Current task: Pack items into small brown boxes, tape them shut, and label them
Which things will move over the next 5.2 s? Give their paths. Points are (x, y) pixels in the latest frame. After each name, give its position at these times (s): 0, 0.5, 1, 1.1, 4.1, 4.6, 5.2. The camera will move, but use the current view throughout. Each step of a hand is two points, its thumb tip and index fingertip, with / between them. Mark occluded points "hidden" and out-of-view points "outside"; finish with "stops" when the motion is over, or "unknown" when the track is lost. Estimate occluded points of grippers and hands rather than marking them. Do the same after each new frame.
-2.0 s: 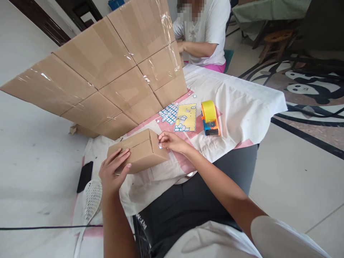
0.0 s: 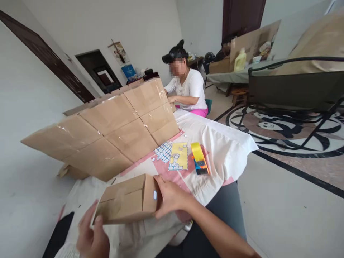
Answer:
small brown cardboard box with label: (128, 200) (206, 116) (185, 116) stops
small brown box with yellowish taped flaps: (71, 172) (71, 172) (71, 172) (71, 172) (60, 167) (75, 186) (102, 221)
white and green drink carton: hidden hidden hidden hidden (92, 172) (103, 201) (129, 155)
small white label sticker: (155, 195) (176, 144) (186, 120) stops
left hand: (104, 215)/(101, 206) (133, 205)/(133, 201) (126, 204)/(131, 201) (121, 202)/(127, 201) (56, 172)/(56, 173) unknown
right hand: (157, 219)/(151, 177) (205, 129)/(219, 117) unknown

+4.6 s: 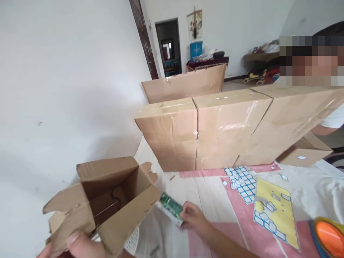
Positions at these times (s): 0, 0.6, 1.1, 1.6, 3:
small brown box with yellowish taped flaps: (149, 173) (185, 252) (215, 251) (218, 249) (225, 251)
white and green drink carton: (170, 209) (260, 214) (199, 232) (203, 233) (222, 236)
right hand: (177, 215)/(184, 215) (275, 231)/(244, 211) (219, 246)/(205, 227) (218, 239)/(211, 229) outside/(266, 227)

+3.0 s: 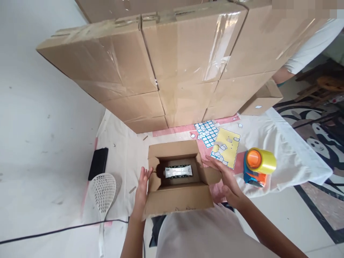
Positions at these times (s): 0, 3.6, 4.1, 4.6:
small brown box with yellowish taped flaps: (178, 179) (180, 166) (182, 170) (178, 167)
left hand: (147, 181)/(145, 167) (177, 189)/(188, 161) (179, 193)/(189, 162) (177, 181)/(187, 161)

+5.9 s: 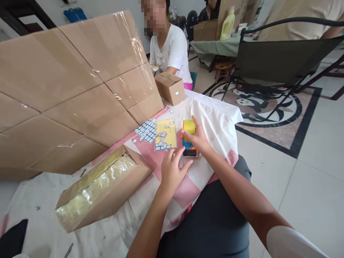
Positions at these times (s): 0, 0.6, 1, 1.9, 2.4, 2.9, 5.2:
orange and blue tape dispenser with yellow roll: (189, 137) (187, 140) (186, 140) (189, 139) hidden hidden (196, 144)
left hand: (189, 160)/(184, 149) (192, 152)/(190, 152) (190, 152)/(188, 154) (194, 160)/(198, 157) (190, 162)/(193, 158) (191, 160)/(198, 164) (196, 193)/(198, 206)
right hand: (181, 130)/(191, 115) (185, 128)/(185, 120) (184, 128)/(183, 121) (190, 125)/(187, 120) unknown

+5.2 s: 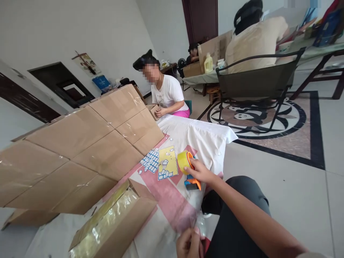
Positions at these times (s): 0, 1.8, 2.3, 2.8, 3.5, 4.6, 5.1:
orange and blue tape dispenser with yellow roll: (189, 170) hidden (179, 154) stops
strip of clear tape: (199, 215) hidden hidden hidden (96, 251) (134, 209) (115, 221)

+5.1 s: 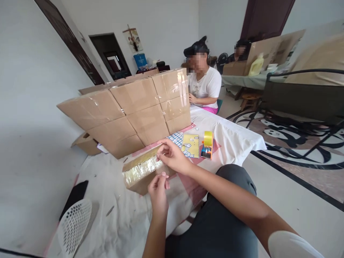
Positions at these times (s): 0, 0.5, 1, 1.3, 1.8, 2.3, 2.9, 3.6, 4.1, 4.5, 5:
strip of clear tape: (161, 164) (150, 160) (151, 159) (150, 160) (151, 162) (153, 160) (152, 162) hidden hidden hidden hidden
left hand: (163, 172)/(167, 178) (152, 167)/(156, 168) (153, 167)/(156, 166) (151, 167)/(155, 167) (153, 169)/(156, 171) (160, 175)/(155, 165) stops
right hand: (156, 156)/(157, 145) (147, 151)/(146, 142) (152, 152)/(147, 145) (151, 151)/(147, 141) (151, 150)/(147, 139) (151, 152)/(150, 143) (146, 159)/(152, 151) (181, 130)/(178, 129) (190, 146)/(188, 144) (188, 141)/(187, 143) (188, 138)/(186, 139)

